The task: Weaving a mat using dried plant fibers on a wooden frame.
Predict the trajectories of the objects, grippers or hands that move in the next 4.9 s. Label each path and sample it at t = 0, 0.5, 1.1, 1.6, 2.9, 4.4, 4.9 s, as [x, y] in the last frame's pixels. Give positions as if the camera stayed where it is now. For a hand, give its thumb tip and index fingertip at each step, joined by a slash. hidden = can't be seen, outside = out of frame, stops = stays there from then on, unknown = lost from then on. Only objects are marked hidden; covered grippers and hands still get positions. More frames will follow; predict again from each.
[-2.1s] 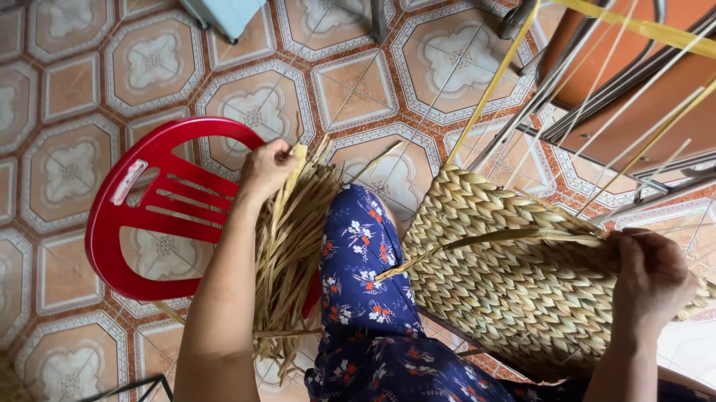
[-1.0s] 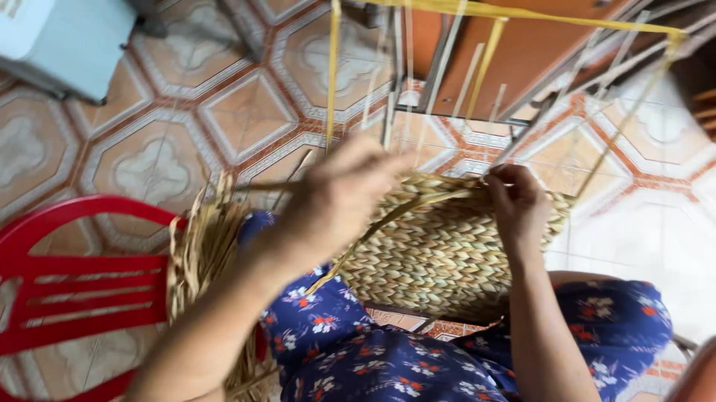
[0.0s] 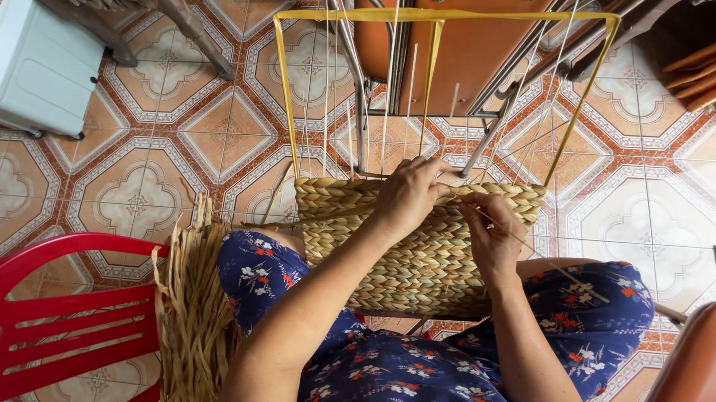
dried fiber strand: [341, 214] [326, 220] [389, 164] [400, 176] [302, 172] [379, 147] [375, 197]
left hand: [449, 190]/[445, 183] [442, 205]/[444, 182] [408, 176]/[389, 151] [444, 159]/[445, 161] [400, 178]/[399, 164] [345, 181]/[353, 184] [416, 238]/[395, 210]
right hand: [462, 206]/[466, 199] [461, 170]/[463, 175] [436, 186]/[435, 176] [457, 172]/[454, 167] [418, 186]/[417, 178] [466, 173]/[459, 163] [445, 181]/[436, 174]

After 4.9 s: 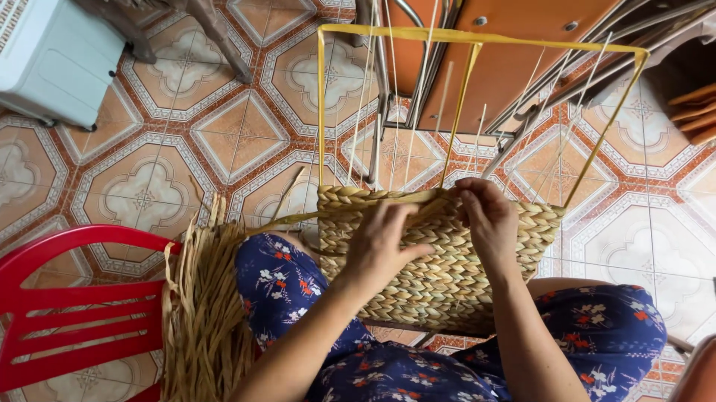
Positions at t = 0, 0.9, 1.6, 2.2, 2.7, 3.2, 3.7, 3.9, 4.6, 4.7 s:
dried fiber strand: [397, 201] [400, 133] [334, 180] [316, 181] [368, 163] [307, 152] [308, 207] [372, 194] [384, 122] [316, 169]
left hand: [436, 244]/[417, 216] [435, 166]/[439, 163] [404, 203]/[400, 181] [411, 195]/[398, 184] [390, 154]/[408, 174] [395, 196]/[390, 187] [383, 212]/[391, 185] [371, 196]/[370, 198] [398, 173]/[406, 178] [404, 193]/[402, 183]
right hand: [467, 191]/[459, 183] [445, 189]/[446, 183] [437, 183]/[439, 182] [418, 183]/[419, 180] [431, 176]/[430, 175] [412, 192]/[406, 186] [438, 172]/[433, 173] [397, 199]/[395, 181] [408, 181]/[406, 181] [411, 187]/[408, 187]

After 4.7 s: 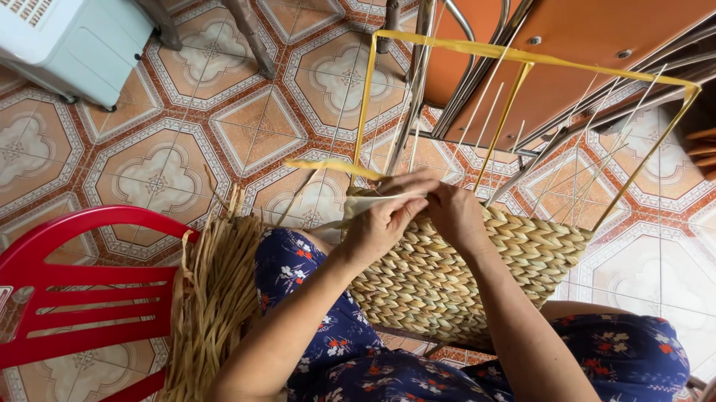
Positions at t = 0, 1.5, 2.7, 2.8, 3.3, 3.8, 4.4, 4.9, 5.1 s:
dried fiber strand: [341, 168] [360, 138] [385, 181] [388, 175] [371, 126] [378, 194] [347, 173] [352, 126] [353, 112]
left hand: [436, 200]/[433, 189] [411, 163]/[412, 166] [398, 208]/[383, 192] [386, 196]/[383, 184] [379, 159]/[393, 164] [363, 187]/[355, 180] [358, 188]/[343, 169] [394, 145]/[391, 140] [391, 172]/[393, 179]
right hand: [431, 194]/[428, 193] [427, 179]/[425, 179] [394, 192]/[395, 183] [401, 185]/[402, 183] [403, 176]/[399, 177] [404, 178]/[408, 176] [387, 186]/[386, 183] [403, 182]/[404, 177] [404, 180]/[407, 174]

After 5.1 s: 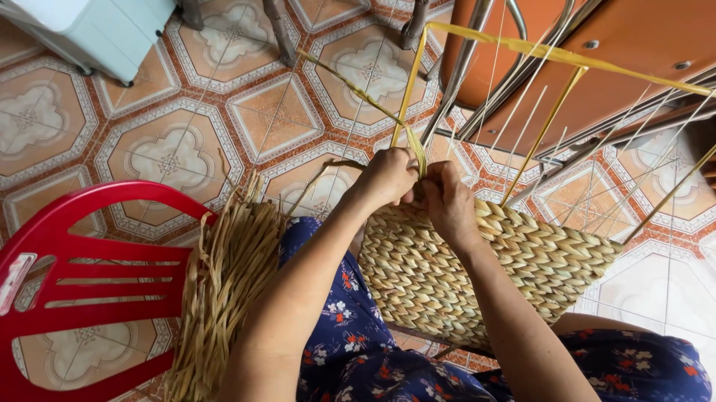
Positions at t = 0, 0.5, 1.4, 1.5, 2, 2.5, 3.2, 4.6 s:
woven fiber mat on yellow frame: [490, 239] [487, 237] [486, 240] [488, 241] [486, 243] [489, 240] [484, 239] [474, 235]
dried fiber strand: [380, 108] [372, 126] [387, 188] [386, 189] [399, 137] [347, 163] [366, 188] [326, 150]
left hand: [414, 171]/[414, 178] [399, 146]/[404, 164] [389, 216]/[378, 182] [374, 199]/[374, 178] [398, 177]/[389, 170] [390, 181]/[380, 156] [365, 193]/[365, 177] [317, 150]/[329, 136]
right hand: [427, 179]/[431, 174] [431, 173]/[428, 174] [434, 164]/[429, 165] [426, 169]/[418, 175] [407, 177]/[410, 176] [402, 176]/[395, 175] [383, 189]/[381, 173] [383, 152]/[376, 142]

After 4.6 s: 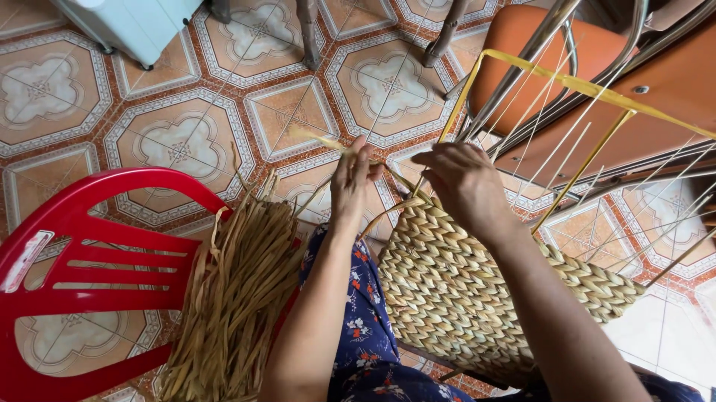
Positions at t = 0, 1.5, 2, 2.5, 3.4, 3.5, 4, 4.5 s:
dried fiber strand: [364, 156] [395, 171] [408, 226] [420, 238] [425, 210] [425, 205] [447, 194] hidden
left hand: [356, 155]/[367, 142] [414, 184]/[431, 194] [414, 196]/[430, 186] [424, 196]/[427, 189] [433, 183]/[433, 183] [438, 183]/[439, 181] [438, 196]/[442, 192] [454, 204]/[462, 197]
right hand: [426, 167]/[420, 156] [434, 183]/[440, 163] [420, 235]/[423, 225] [443, 200]/[444, 186] [459, 231]/[470, 212] [429, 246]/[424, 215] [452, 203]/[455, 186] [463, 212]/[470, 206]

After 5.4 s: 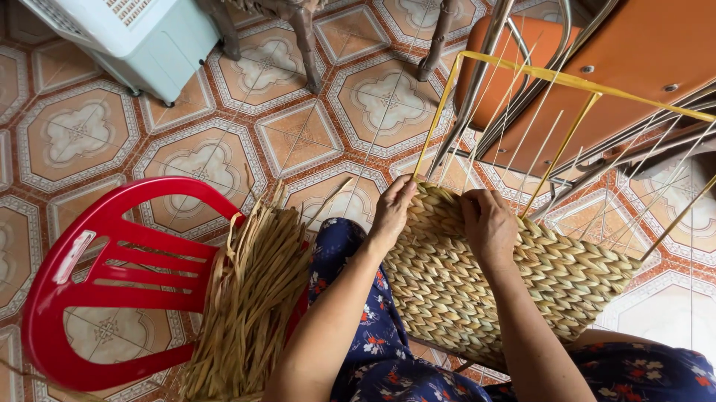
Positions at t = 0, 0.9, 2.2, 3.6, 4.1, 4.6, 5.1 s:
woven fiber mat on yellow frame: [506, 252] [511, 272] [529, 300] [501, 271] [507, 277] [519, 284] [525, 292]
dried fiber strand: hidden hidden hidden [243, 250] [283, 275] [627, 286] [492, 250]
left hand: [414, 184]/[426, 182] [408, 200]/[418, 196] [416, 230]/[420, 218] [263, 233]/[264, 228] [364, 239]/[366, 237] [438, 221]/[437, 214] [450, 224]/[448, 218]
right hand: [465, 199]/[471, 201] [612, 306]/[592, 299] [631, 355]/[663, 347] [502, 275]/[506, 277] [480, 281]/[489, 253] [621, 311]/[619, 310] [496, 263]/[501, 253]

